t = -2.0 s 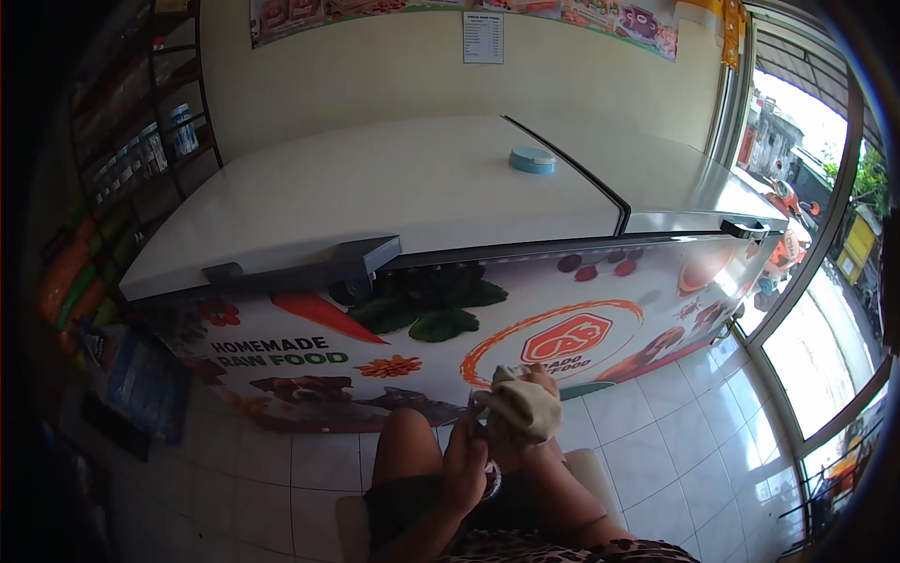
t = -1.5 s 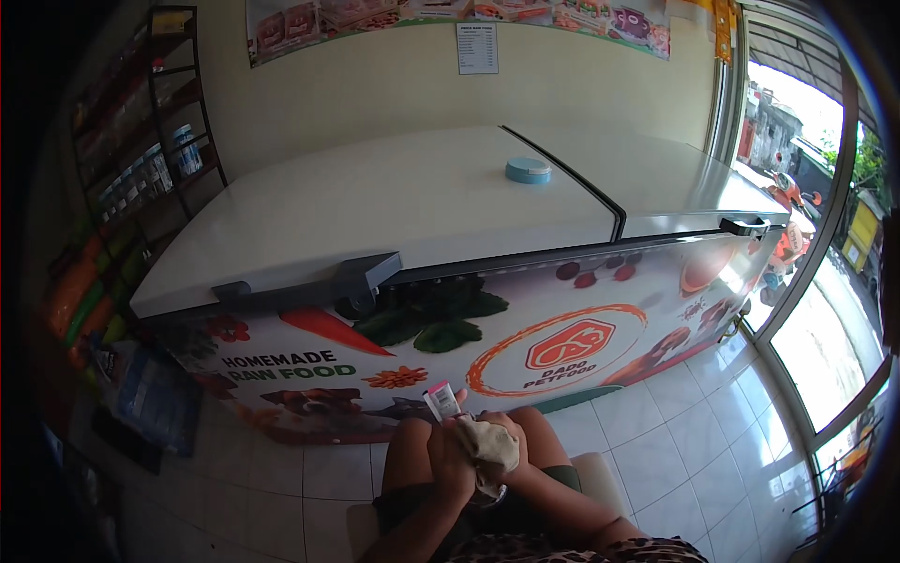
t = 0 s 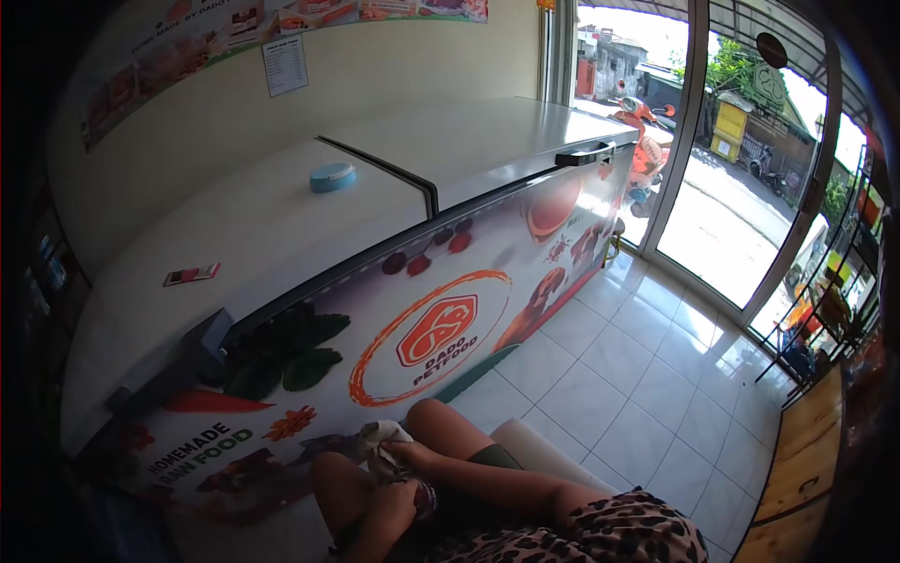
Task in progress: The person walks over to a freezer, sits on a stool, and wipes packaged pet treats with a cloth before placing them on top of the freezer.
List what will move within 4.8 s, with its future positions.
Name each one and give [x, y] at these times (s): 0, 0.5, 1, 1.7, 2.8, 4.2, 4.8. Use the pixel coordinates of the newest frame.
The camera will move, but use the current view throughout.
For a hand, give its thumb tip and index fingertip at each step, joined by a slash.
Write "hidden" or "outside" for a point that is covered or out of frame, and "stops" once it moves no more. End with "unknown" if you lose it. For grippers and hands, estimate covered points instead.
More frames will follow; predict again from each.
beige cloth: [382, 445] [391, 438] [355, 446] [357, 526] [366, 409] [356, 442] [318, 465]
pink treat sachet: hidden hidden [309, 447] [266, 518] [353, 430] [338, 410] [281, 447]
left hand: [411, 501]/[412, 496] [398, 498]/[407, 491] [296, 438]/[286, 426] [223, 492]/[212, 487] [359, 451]/[353, 430] [339, 442]/[345, 427] [308, 457]/[309, 438]
right hand: [383, 444]/[375, 447] [394, 429]/[379, 434] [336, 471]/[326, 452] [348, 528]/[333, 506] [347, 419]/[355, 400] [342, 441]/[345, 415] [316, 468]/[303, 442]

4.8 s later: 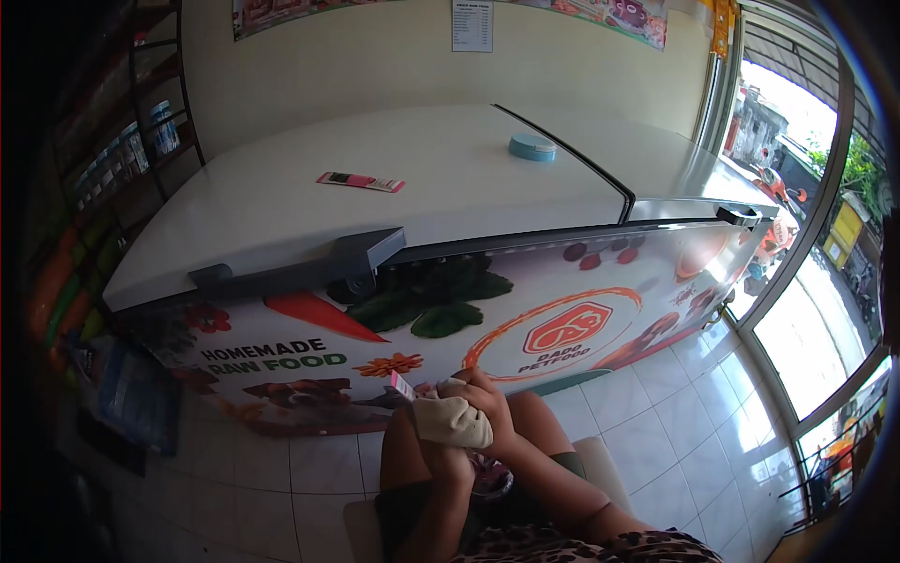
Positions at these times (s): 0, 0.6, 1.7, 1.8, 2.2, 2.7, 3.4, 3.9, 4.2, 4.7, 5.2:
beige cloth: [451, 422] [557, 373] [516, 402] [482, 425] [430, 441] [558, 364] [460, 482] [475, 417] [484, 455] [483, 430] [464, 464]
pink treat sachet: [405, 390] [521, 402] [471, 378] [470, 381] [391, 395] [503, 391] [378, 412] [440, 383] [411, 397] [460, 386] [412, 418]
left hand: [435, 410]/[438, 390] [518, 420]/[512, 394] [485, 413]/[493, 400] [468, 407]/[475, 396] [402, 403]/[403, 378] [493, 421]/[505, 419] [365, 398]/[365, 374] [459, 424]/[451, 396] [412, 405]/[420, 384] [461, 414]/[465, 400] [401, 410]/[411, 398]
right hand: [445, 425]/[445, 394] [529, 386]/[534, 377] [497, 401]/[502, 380] [475, 418]/[477, 397] [432, 452]/[433, 417] [520, 375]/[540, 347] [455, 476]/[451, 452] [471, 416]/[473, 394] [476, 459]/[468, 438] [483, 404]/[480, 396] [458, 475]/[458, 448]

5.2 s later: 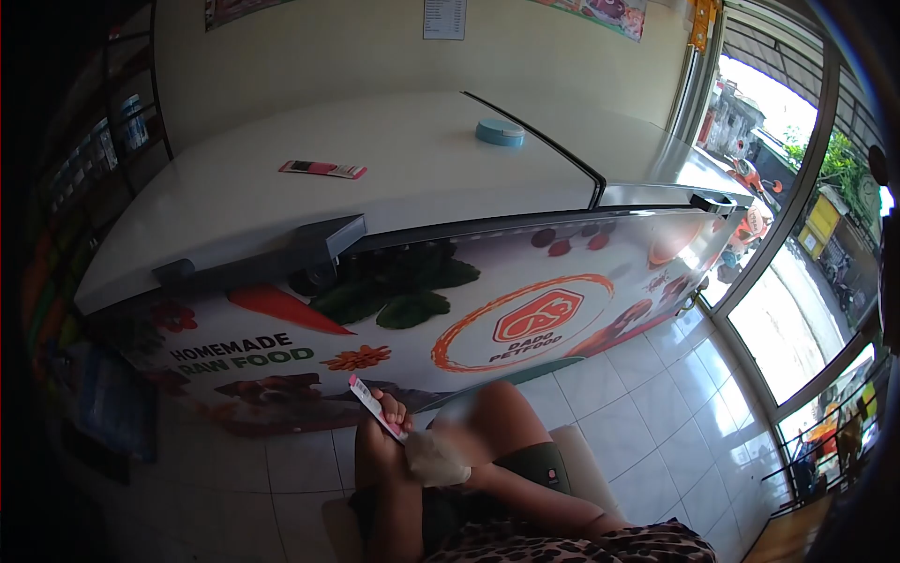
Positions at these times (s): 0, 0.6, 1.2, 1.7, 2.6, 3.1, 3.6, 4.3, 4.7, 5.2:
beige cloth: [436, 459] [477, 406] [440, 443] [506, 354] [445, 409] [462, 481] [451, 493] [492, 395] [492, 387] [488, 388]
pink treat sachet: [380, 412] [442, 390] [397, 400] [473, 403] [404, 388] [365, 433] [345, 445] [279, 396] [296, 153] [296, 179]
left hand: [368, 404]/[377, 392] [459, 425]/[456, 402] [415, 408]/[397, 378] [459, 416]/[469, 397] [441, 408]/[441, 396] [343, 410]/[366, 415] [328, 426]/[345, 423] [232, 362]/[247, 356] [281, 173]/[276, 163] [461, 410]/[458, 401]
right hand: [430, 470]/[428, 442] [458, 398]/[464, 376] [427, 455]/[428, 426] [484, 363]/[488, 342] [439, 420]/[438, 383] [460, 493]/[447, 468] [448, 496]/[435, 469] [487, 385]/[491, 378] [490, 389]/[492, 382] [491, 413]/[490, 400]

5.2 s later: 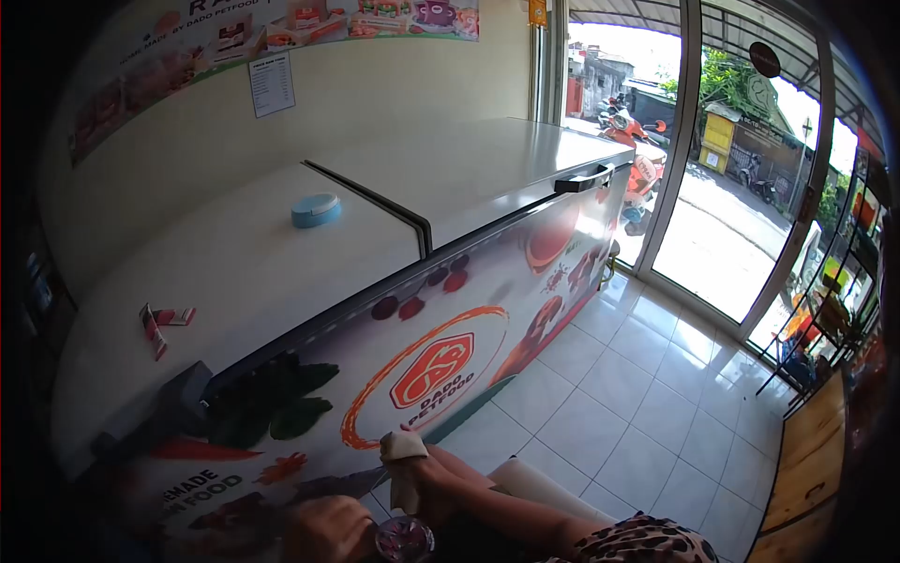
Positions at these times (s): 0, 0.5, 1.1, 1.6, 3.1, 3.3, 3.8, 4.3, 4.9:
beige cloth: [402, 462] [378, 495] [395, 484] [353, 552] [370, 555] [368, 522] [387, 452] [320, 520] [323, 523]
pink treat sachet: hidden hidden [417, 547] [312, 505] [310, 516] [284, 522] [378, 486] [281, 505] [287, 493]
left hand: [344, 517]/[336, 511] [423, 553]/[418, 547] [406, 548]/[403, 548] [288, 495]/[295, 485] [308, 516]/[318, 495] [267, 505]/[275, 491] [376, 509]/[381, 492] [286, 519]/[285, 493] [299, 512]/[293, 482]
right hand: [416, 484]/[409, 473] [387, 507]/[373, 494] [392, 504]/[375, 480] [353, 554]/[333, 535] [371, 562]/[351, 545] [363, 546]/[346, 501] [356, 467]/[367, 446] [320, 532]/[308, 500] [322, 530]/[313, 501]

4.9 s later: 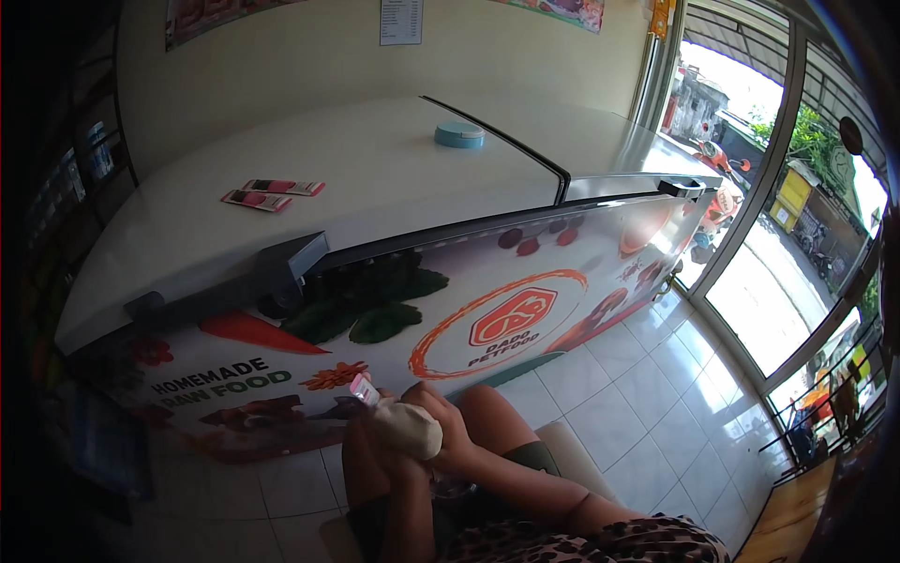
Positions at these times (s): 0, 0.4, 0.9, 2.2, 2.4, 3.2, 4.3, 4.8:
beige cloth: [406, 429] [452, 423] [427, 479] [443, 414] [439, 472] [424, 466] [433, 477] [472, 389]
pink treat sachet: [367, 393] [396, 384] [367, 418] [404, 392] [373, 422] [360, 428] [345, 471] [196, 201]
left hand: [378, 414]/[373, 383] [385, 403]/[384, 380] [341, 398]/[349, 363] [412, 406]/[424, 391] [345, 409]/[357, 383] [322, 432]/[333, 385] [285, 448]/[303, 451] [201, 201]/[186, 198]
right hand: [402, 436]/[404, 402] [437, 432]/[437, 401] [428, 488]/[416, 459] [433, 427]/[433, 399] [445, 481]/[428, 455] [429, 479]/[414, 448] [440, 488]/[414, 467] [483, 368]/[468, 372]

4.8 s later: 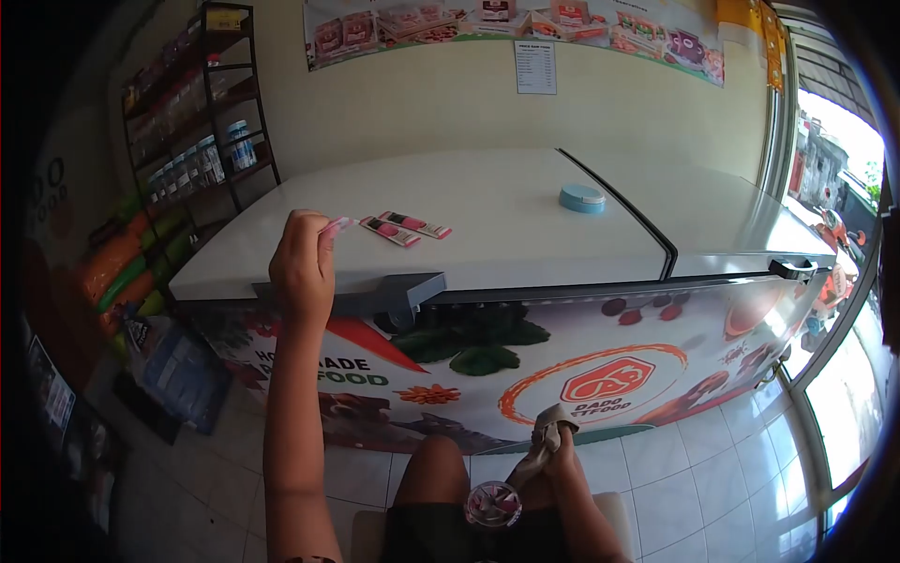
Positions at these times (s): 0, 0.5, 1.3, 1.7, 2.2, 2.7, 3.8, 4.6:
beige cloth: [546, 439] [535, 440] [510, 444] [477, 474] [497, 465] [517, 451] [523, 457] [545, 430]
pink treat sachet: [335, 227] [366, 232] stops
pink treat sachet: hidden hidden hidden hidden hidden [485, 444] [497, 428] [512, 429]
left hand: [339, 234]/[326, 228] [425, 354]/[431, 344] [511, 517]/[510, 517] [516, 531]/[513, 537] [498, 508]/[502, 504] [465, 399]/[460, 389] [486, 432]/[518, 422] [509, 443]/[523, 435]
right hand: [563, 422]/[548, 423] [550, 425]/[537, 425] [516, 446]/[508, 441] [481, 478]/[481, 464] [491, 470]/[489, 460] [502, 457]/[490, 439] [493, 471]/[513, 433] [510, 434]/[524, 410]

